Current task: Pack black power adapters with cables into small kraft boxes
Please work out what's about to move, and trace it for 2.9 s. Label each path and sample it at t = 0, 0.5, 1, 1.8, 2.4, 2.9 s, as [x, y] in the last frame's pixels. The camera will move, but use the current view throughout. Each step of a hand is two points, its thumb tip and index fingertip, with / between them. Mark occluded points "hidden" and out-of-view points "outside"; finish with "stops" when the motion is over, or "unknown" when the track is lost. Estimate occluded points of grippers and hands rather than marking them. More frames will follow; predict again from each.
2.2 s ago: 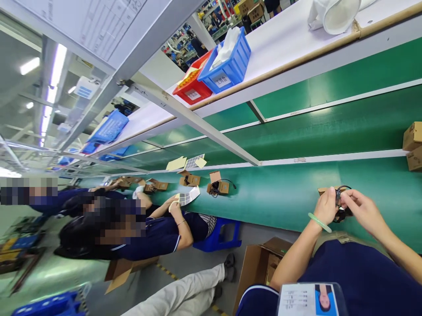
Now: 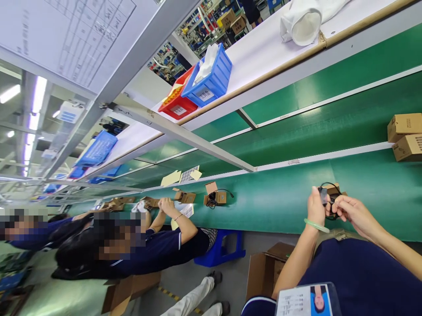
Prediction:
silver label sticker: [328, 198] [332, 197] [332, 199] [335, 213] [334, 210] [335, 209]
left hand: [317, 188]/[330, 195] [325, 193]/[334, 193] unknown
right hand: [335, 201]/[336, 209] [332, 197]/[333, 208] [334, 201]/[338, 212] [343, 218]/[349, 236] [342, 217]/[329, 209] [351, 219]/[337, 212]

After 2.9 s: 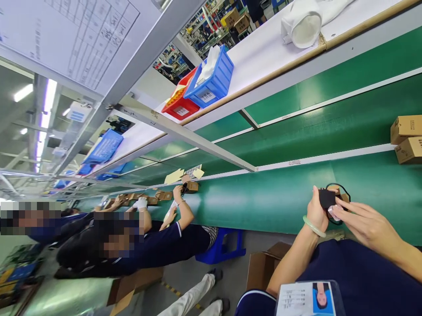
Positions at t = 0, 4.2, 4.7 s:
black power adapter with cable: [328, 198] [202, 187] [202, 187]
small kraft box: hidden outside [330, 196]
left hand: [314, 187]/[336, 194] [293, 202]/[292, 203] [317, 199]/[314, 199]
right hand: [350, 222]/[336, 215] outside [344, 208]/[345, 195]

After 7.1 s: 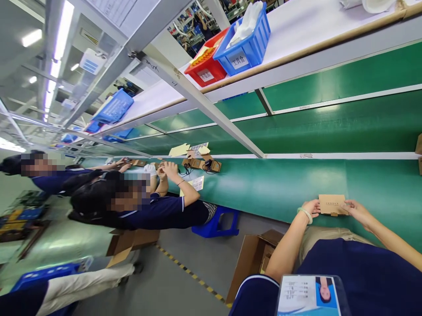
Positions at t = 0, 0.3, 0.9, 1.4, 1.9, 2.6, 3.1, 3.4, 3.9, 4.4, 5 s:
small kraft box: [332, 205] [331, 206] [332, 205] [330, 203] [330, 197] [325, 197] [329, 198] [337, 200] [329, 190] stops
black power adapter with cable: hidden hidden hidden [329, 205] [329, 205] [329, 205] [334, 206] [338, 208] [335, 204] [326, 200] [330, 208]
left hand: [321, 201]/[320, 206] [322, 204]/[323, 209] [323, 199]/[328, 203] [320, 195]/[324, 199] [324, 204]/[321, 203] [317, 202]/[318, 203] [330, 207]/[329, 206] [330, 207]/[328, 207] [330, 200]/[328, 201] [306, 192]/[302, 198] [320, 202]/[333, 206]

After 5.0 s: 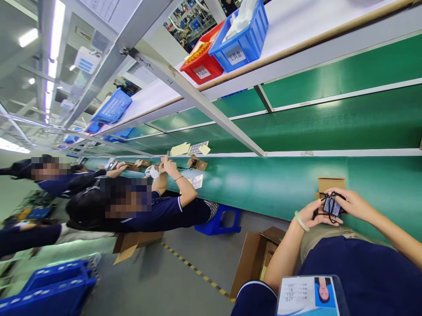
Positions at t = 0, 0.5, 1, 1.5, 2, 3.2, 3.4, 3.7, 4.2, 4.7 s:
black power adapter with cable: [331, 207] [336, 204] [333, 201] [332, 200] [332, 202] [332, 197] [333, 198] [332, 198] [333, 196] [329, 201]
silver label sticker: [332, 207] [337, 204] [335, 200] [334, 199] [334, 202] [334, 199] [336, 200] [335, 200] [333, 201] [331, 202]
left hand: [322, 200]/[334, 204] [332, 205]/[338, 206] [333, 204]/[338, 197] [338, 206]/[336, 196] [338, 208]/[336, 199] unknown
right hand: [332, 196]/[326, 196] [342, 199]/[349, 196] [345, 203]/[339, 196] [344, 202]/[337, 193] [341, 202]/[337, 196] [341, 198]/[342, 197] [342, 197]/[345, 201] [338, 198]/[345, 202] [340, 192]/[342, 209] [336, 197]/[342, 208]

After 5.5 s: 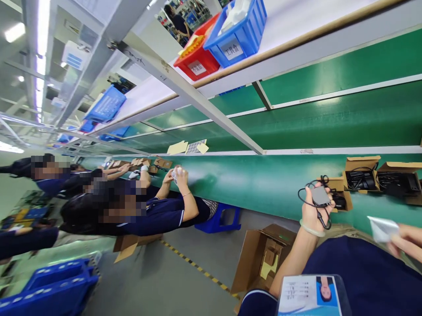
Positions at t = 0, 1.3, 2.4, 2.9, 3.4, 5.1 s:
black power adapter with cable: [319, 196] [337, 203] [335, 206] [333, 208] [332, 210] [344, 196]
silver label sticker: [382, 229] [371, 191] [382, 179] [343, 223] [356, 215] hidden
left hand: [311, 186]/[322, 186] [341, 221]/[341, 191] [344, 222]/[344, 195] [344, 223]/[345, 202] [344, 229]/[344, 201] [322, 203]/[322, 196]
right hand: [390, 236]/[386, 239] [372, 216]/[364, 201] [388, 197]/[373, 180] [359, 231]/[341, 222] [371, 229]/[355, 216] unknown

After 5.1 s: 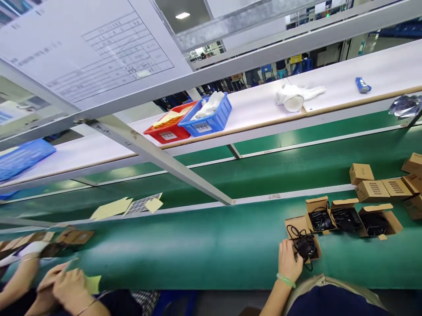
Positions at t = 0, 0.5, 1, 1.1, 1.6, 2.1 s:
small kraft box: [303, 239] [294, 245] [187, 245] [169, 246] stops
black power adapter with cable: [304, 245] [288, 255] [179, 249] [160, 250] stops
small kraft box: [320, 215] [320, 215] [320, 215] [320, 215] [319, 217] [305, 225]
black power adapter with cable: [320, 219] [320, 219] [320, 219] [320, 219] [319, 223] [307, 230]
left hand: [298, 257]/[297, 248] [282, 254]/[282, 255] [201, 247]/[200, 246] [228, 242]/[227, 239] [307, 235]/[305, 236] [297, 233]/[299, 237]

